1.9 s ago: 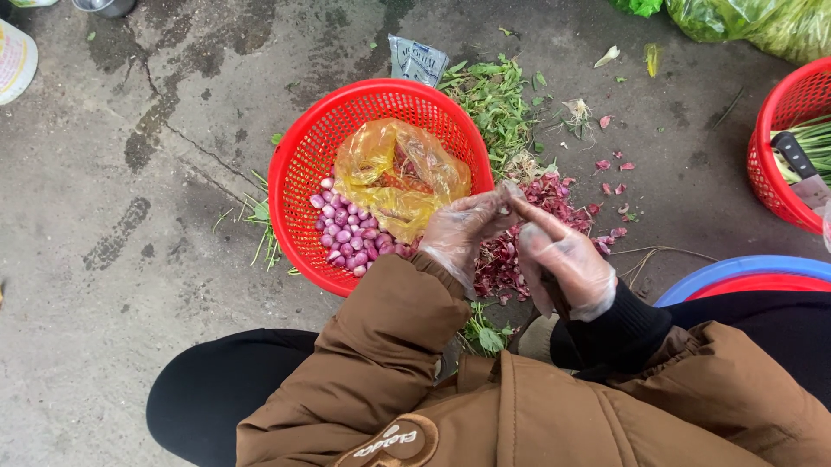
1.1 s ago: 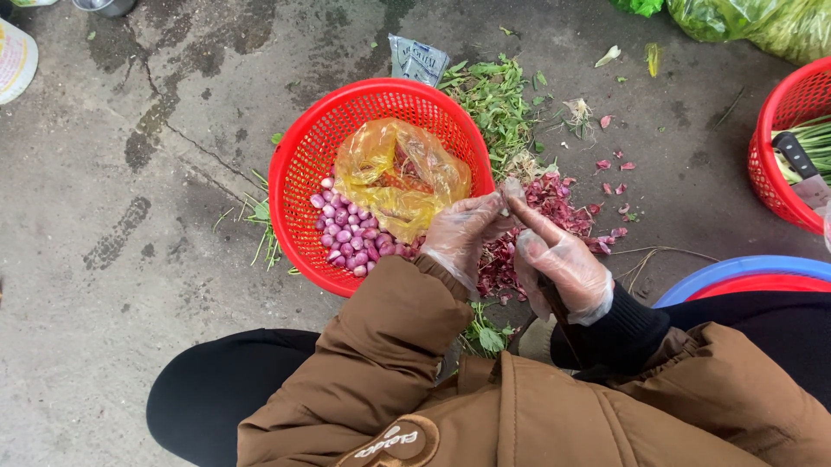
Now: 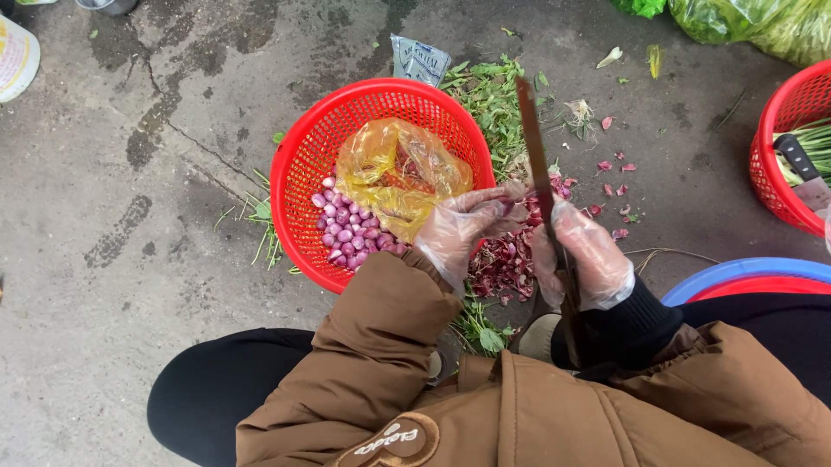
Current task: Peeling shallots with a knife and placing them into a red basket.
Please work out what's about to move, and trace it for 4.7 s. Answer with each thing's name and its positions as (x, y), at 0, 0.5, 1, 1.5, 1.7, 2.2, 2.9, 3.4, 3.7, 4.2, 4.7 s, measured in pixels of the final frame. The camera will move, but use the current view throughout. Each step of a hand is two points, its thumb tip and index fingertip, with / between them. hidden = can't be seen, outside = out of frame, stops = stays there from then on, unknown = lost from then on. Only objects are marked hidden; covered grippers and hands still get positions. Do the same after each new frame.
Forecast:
long dark knife with wooden handle: (548, 218) (523, 228) (530, 230) (534, 229) (535, 228) (533, 231) (528, 231) (537, 228) (544, 220) stops
left hand: (509, 205)/(510, 190) (510, 199)/(509, 194) (514, 214)/(513, 187) (513, 217)/(502, 199) (516, 224)/(504, 200) (510, 216)/(504, 200) (512, 212)/(510, 194) (520, 222)/(515, 202) (514, 221)/(510, 198) (509, 215)/(512, 201) (498, 205)/(499, 201)
right hand: (562, 217)/(535, 190) (531, 241)/(518, 197) (535, 238)/(524, 198) (544, 230)/(523, 198) (548, 227)/(524, 199) (544, 234)/(516, 202) (541, 241)/(518, 207) (560, 231)/(519, 200) (568, 225)/(525, 198) (572, 229)/(527, 208) (568, 213)/(523, 203)

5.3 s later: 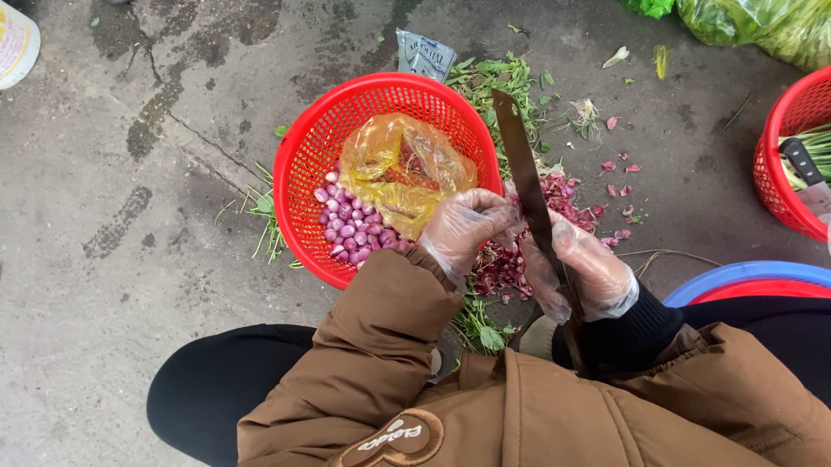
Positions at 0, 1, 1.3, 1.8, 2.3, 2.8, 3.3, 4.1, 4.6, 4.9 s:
long dark knife with wooden handle: (540, 227) (537, 227) (560, 238) (576, 238) (570, 227) (564, 220) (526, 232) (537, 235) (555, 215) (547, 226)
small purple shallot: hidden hidden hidden hidden hidden (391, 167) (504, 195) (515, 200) (507, 195) (523, 202)
left hand: (514, 212)/(505, 210) (501, 217)/(505, 207) (395, 228)/(389, 223) (411, 173)/(402, 178) (414, 158)/(404, 170) (394, 160)/(387, 153) (497, 193)/(496, 184) (522, 203)/(518, 196) (505, 197)/(503, 185) (527, 197)/(522, 197)
right hand: (559, 234)/(522, 202) (554, 227)/(529, 194) (562, 217)/(557, 203) (583, 217)/(556, 264) (571, 217)/(544, 210) (586, 194)/(548, 229) (526, 236)/(528, 184) (539, 232)/(539, 199) (557, 217)/(553, 187) (551, 224)/(539, 196)

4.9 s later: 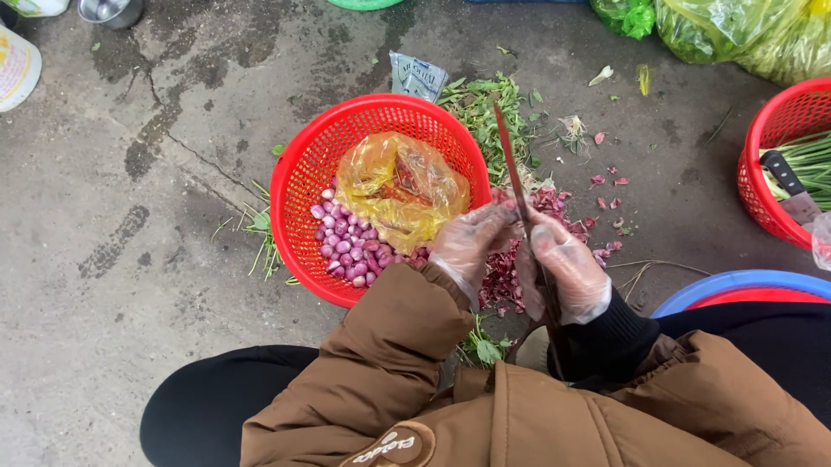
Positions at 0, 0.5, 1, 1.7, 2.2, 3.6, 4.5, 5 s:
left hand: (512, 209)/(508, 209) (496, 207)/(497, 205) (489, 203)/(487, 208) (512, 216)/(503, 199) (507, 208)/(500, 198) (512, 211)/(507, 197) (512, 226)/(504, 199) (505, 220)/(502, 199)
right hand: (534, 234)/(523, 208) (558, 218)/(524, 201) (544, 227)/(526, 191) (515, 252)/(513, 213) (546, 234)/(521, 225) (527, 249)/(515, 215) (538, 242)/(523, 211) (544, 239)/(519, 205)

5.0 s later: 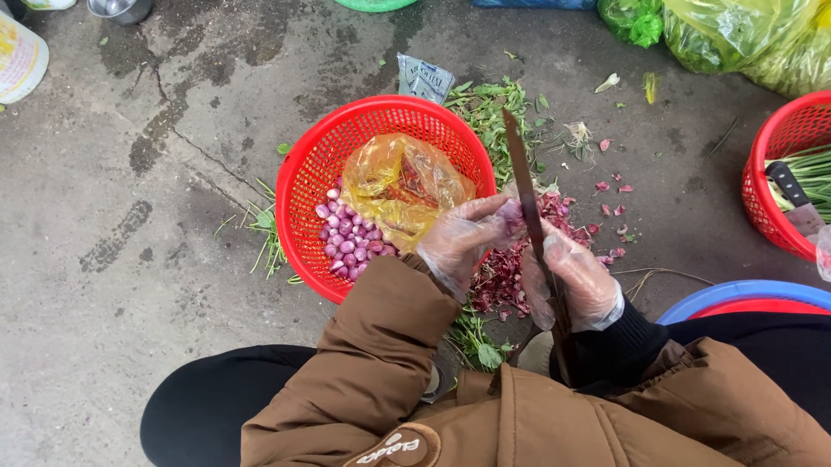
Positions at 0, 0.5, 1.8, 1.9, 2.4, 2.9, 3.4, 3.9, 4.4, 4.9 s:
long dark knife with wooden handle: (538, 244) (559, 238) (564, 253) (565, 246) (525, 247) (541, 245) (569, 243) (563, 239) (546, 230) (528, 245)
small purple shallot: (512, 213) (509, 222) (503, 222) (503, 221) (508, 220) (494, 226) hidden hidden hidden hidden
small purple shallot: hidden hidden hidden hidden hidden hidden hidden hidden (390, 168) (491, 228)
left hand: (513, 226)/(510, 204) (512, 227)/(506, 199) (507, 222)/(500, 204) (506, 222)/(499, 203) (512, 213)/(504, 196) (500, 231)/(501, 207) (401, 206)/(395, 202) (412, 179)/(408, 180) (401, 162)/(386, 152) (498, 212)/(507, 183)
right hand: (554, 245)/(528, 211) (565, 224)/(540, 208) (560, 230)/(562, 188) (566, 227)/(543, 203) (516, 261)/(520, 216) (544, 238)/(532, 210) (570, 223)/(569, 225) (564, 230)/(550, 220) (545, 233)/(524, 200) (549, 215)/(530, 281)

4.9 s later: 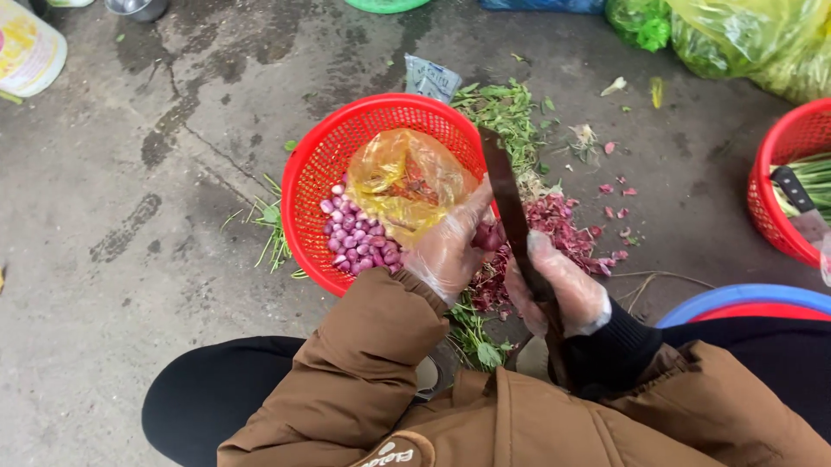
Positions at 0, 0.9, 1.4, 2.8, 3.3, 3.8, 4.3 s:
small purple shallot: (487, 235) (492, 236) (490, 234) (492, 240) (500, 236) (511, 226) (504, 233)
left hand: (494, 219)/(503, 190) (503, 244)/(497, 231) (477, 242)/(479, 222) (497, 224)/(492, 242) (507, 224)/(503, 227) (499, 233)/(507, 230) (498, 224)/(499, 227)
right hand: (543, 224)/(524, 288) (511, 267)/(510, 229) (532, 249)/(517, 224) (511, 272)/(517, 219) (513, 263)/(524, 223) (532, 252)/(525, 221) (536, 264)/(510, 226)

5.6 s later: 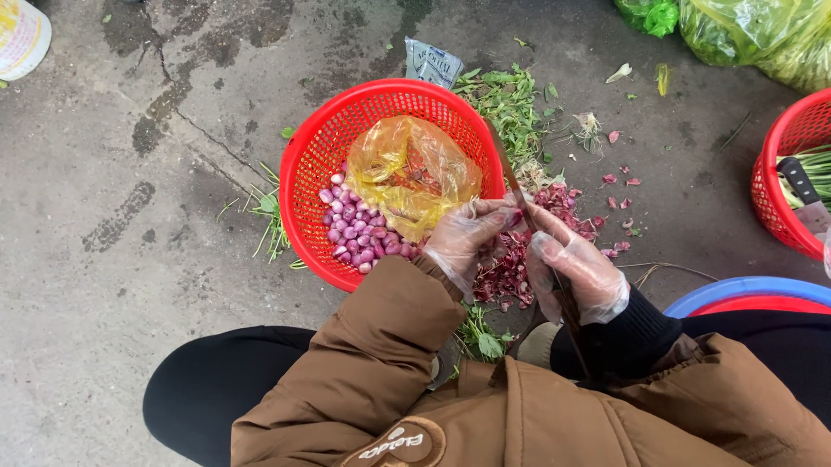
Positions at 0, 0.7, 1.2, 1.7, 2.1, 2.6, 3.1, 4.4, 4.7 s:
long dark knife with wooden handle: (536, 239) (524, 244) (550, 229) (570, 228) (541, 238) (542, 240) (538, 244) (553, 229) (553, 229)
right hand: (540, 242)/(526, 203) (527, 252)/(524, 218) (562, 229)/(538, 199) (570, 214)/(569, 183) (559, 231)/(535, 256) (550, 237)/(525, 214) (540, 248)/(532, 208) (564, 230)/(546, 197) (564, 229)/(538, 193)

